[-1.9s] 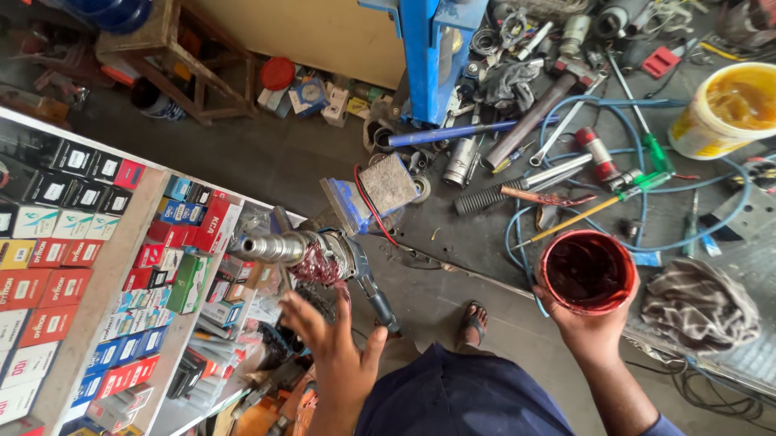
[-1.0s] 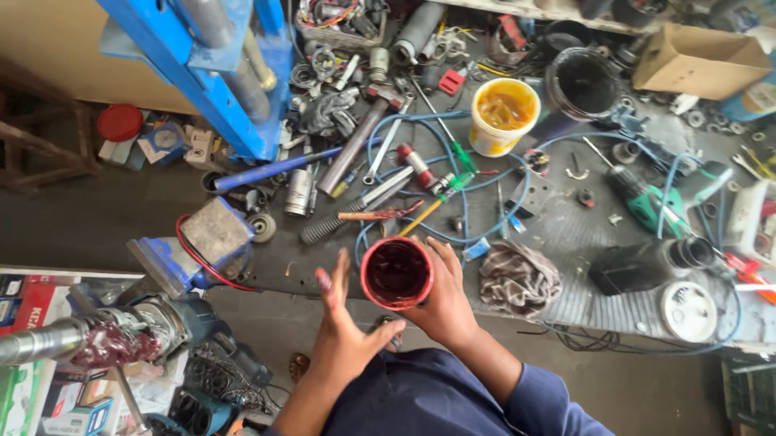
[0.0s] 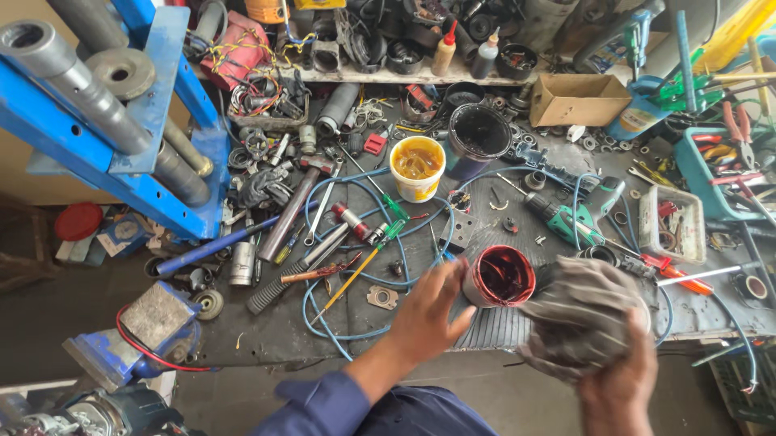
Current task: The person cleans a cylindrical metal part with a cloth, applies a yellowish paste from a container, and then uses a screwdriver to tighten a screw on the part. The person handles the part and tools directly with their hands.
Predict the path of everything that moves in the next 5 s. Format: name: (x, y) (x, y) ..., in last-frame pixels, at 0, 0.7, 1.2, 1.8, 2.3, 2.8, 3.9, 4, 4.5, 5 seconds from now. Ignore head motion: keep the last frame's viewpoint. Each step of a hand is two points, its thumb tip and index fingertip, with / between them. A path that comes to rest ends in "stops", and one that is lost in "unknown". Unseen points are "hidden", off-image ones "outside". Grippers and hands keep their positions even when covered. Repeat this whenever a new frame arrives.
checked gray cloth: (582, 317) (387, 358) (330, 367) outside (356, 404) (438, 369) (445, 385) (452, 378) (384, 321) (389, 356)
grease-smeared flat stick: (318, 272) (318, 272) (318, 272) (318, 272) (318, 272) (324, 278) (480, 286) stops
left hand: (468, 313)/(460, 266) outside outside outside/(235, 424) outside/(357, 429) (286, 294)/(296, 276) (486, 291)/(485, 255) (469, 304)/(466, 256) (395, 387)/(387, 355) (385, 368)/(370, 344)
right hand: (634, 313)/(607, 272) (387, 286)/(376, 324) (374, 370)/(288, 367) outside (325, 380)/(332, 391) (406, 349)/(394, 347) (428, 395)/(431, 339) (434, 381)/(440, 331) (378, 303)/(365, 297) (408, 331)/(361, 347)

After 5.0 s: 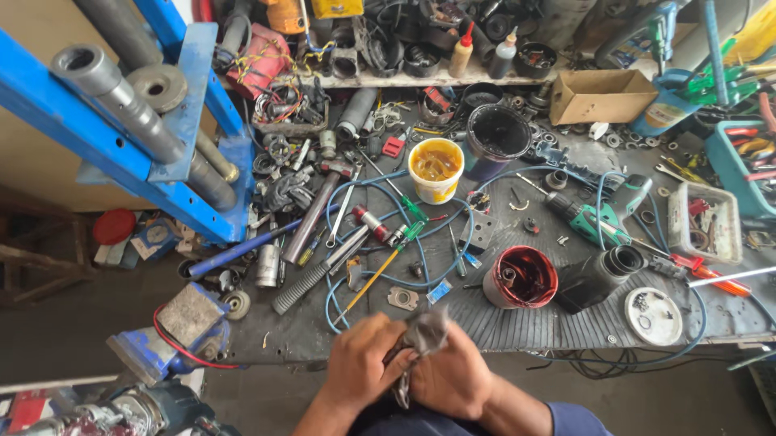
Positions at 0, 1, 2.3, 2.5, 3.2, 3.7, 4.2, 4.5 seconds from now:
checked gray cloth: (421, 339) (428, 346) (321, 291) (301, 306) stops
yellow grease tub: (435, 170) (435, 170) (439, 168) (440, 164) (326, 357) outside (248, 433) (250, 401)
left hand: (418, 348)/(403, 326) (443, 395)/(428, 347) (321, 326)/(320, 308) (330, 392)/(312, 361) outside outside outside outside
right hand: (439, 313)/(394, 327) (423, 303)/(419, 316) (401, 183)/(479, 152) (396, 176)/(469, 147) (261, 426)/(269, 365) outside outside outside/(188, 420)

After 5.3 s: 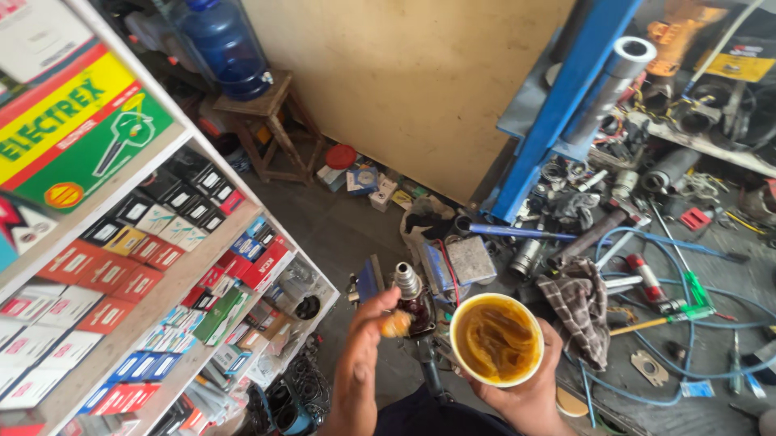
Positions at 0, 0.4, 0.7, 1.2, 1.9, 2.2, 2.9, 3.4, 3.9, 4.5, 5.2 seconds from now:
yellow grease tub: (496, 340) (503, 341) (507, 346) (506, 355) (508, 354) (509, 356) (507, 353) (508, 354) (510, 348) stops
left hand: (362, 368)/(399, 311) (380, 330)/(380, 276) (422, 349)/(383, 287) (354, 255)/(420, 275) (430, 350)/(409, 288) (421, 333)/(438, 277) (397, 347)/(395, 303) (395, 348)/(402, 299) (416, 363)/(385, 292) (445, 375)/(405, 298) (419, 340)/(419, 288)
right hand: (466, 377)/(529, 323) (474, 378)/(533, 326) (477, 382)/(540, 332) (479, 392)/(541, 340) (481, 390)/(544, 338) (483, 394)/(544, 338) (481, 391)/(540, 337) (484, 394)/(542, 337) (484, 385)/(543, 331) stops

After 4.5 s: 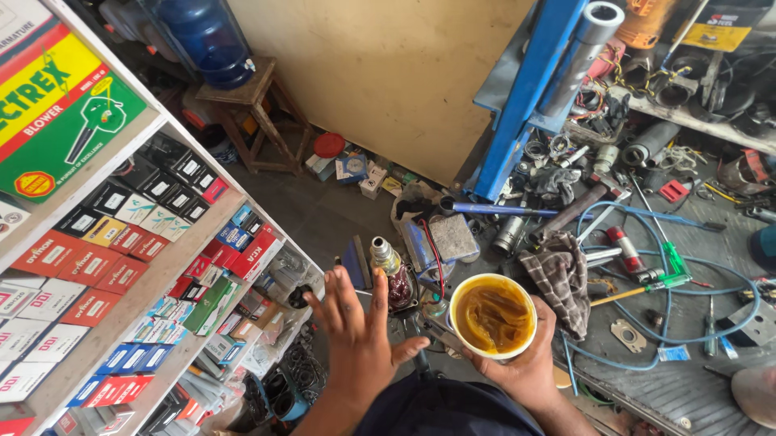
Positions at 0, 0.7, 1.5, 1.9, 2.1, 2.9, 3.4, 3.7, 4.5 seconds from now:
yellow grease tub: (492, 316) (489, 318) (488, 319) (496, 315) (494, 309) (478, 313) (474, 324) (468, 361) (460, 426)
left hand: (424, 344)/(383, 272) (399, 313)/(397, 262) (315, 220)/(397, 258) (330, 285)/(382, 241) (396, 342)/(372, 260) (371, 339)/(362, 259) (302, 278)/(378, 241) (329, 196)/(393, 257) (302, 323)/(354, 246)
right hand: (469, 354)/(524, 300) (466, 356)/(520, 301) (467, 358)/(518, 301) (470, 353)/(525, 301) (467, 346)/(523, 296) (463, 351)/(516, 296) (449, 356)/(523, 315) (442, 385)/(527, 367) (435, 432)/outside

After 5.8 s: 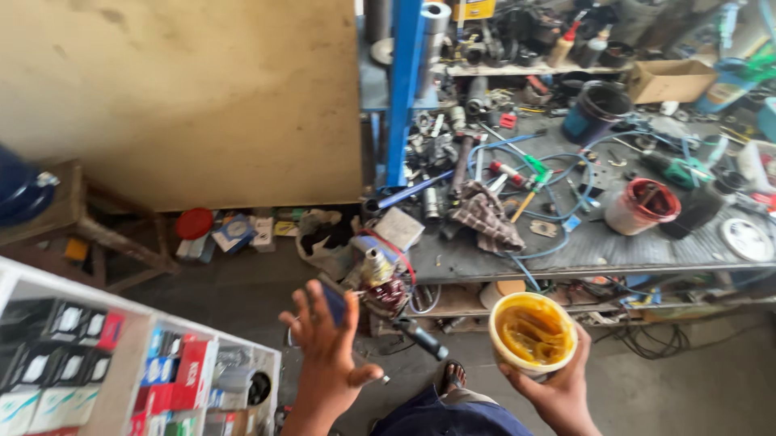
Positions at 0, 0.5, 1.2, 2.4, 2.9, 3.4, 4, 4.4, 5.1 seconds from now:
checked gray cloth: (487, 218) (487, 218) (487, 218) (571, 265) (504, 253) (623, 220) (530, 260) (505, 220) (550, 175)
yellow grease tub: (532, 334) (566, 273) (624, 224) (611, 221) stops
dark gray drill gear housing: (700, 208) (700, 208) (700, 208) (700, 208) (700, 208) (700, 208) (700, 208) (700, 208) (622, 230)
left hand: (381, 373)/(353, 294) (567, 330)/(575, 245) (587, 232)/(577, 210) (624, 260)/(621, 256) (525, 278)/(519, 284) (618, 260)/(605, 246) (566, 229)/(550, 225) (538, 186)/(532, 186) (705, 229)/(625, 169)
right hand: (505, 366)/(562, 319) (563, 304)/(600, 247) (611, 252)/(633, 211) (592, 256)/(582, 240) (549, 213)/(541, 209) (680, 168)/(635, 156) (658, 220)/(586, 237) (724, 192)/outside (650, 237)/(690, 167)

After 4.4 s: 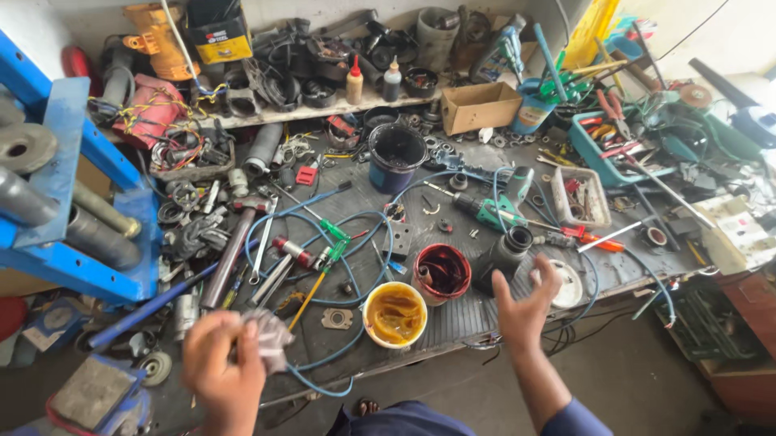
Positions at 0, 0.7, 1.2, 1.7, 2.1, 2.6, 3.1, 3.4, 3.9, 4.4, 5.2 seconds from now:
checked gray cloth: (263, 339) (316, 268) (316, 268) (295, 272) outside outside outside outside outside outside outside
dark gray drill gear housing: (501, 258) (395, 333) (236, 419) outside outside outside outside outside outside outside outside
left hand: (251, 322)/(241, 324) (376, 433)/(322, 308) outside/(213, 381) outside outside outside outside outside outside outside outside
right hand: (495, 271)/(543, 250) (372, 393)/(409, 287) (274, 358)/(259, 332) (300, 292)/(314, 276) outside/(263, 427) outside outside outside outside outside outside

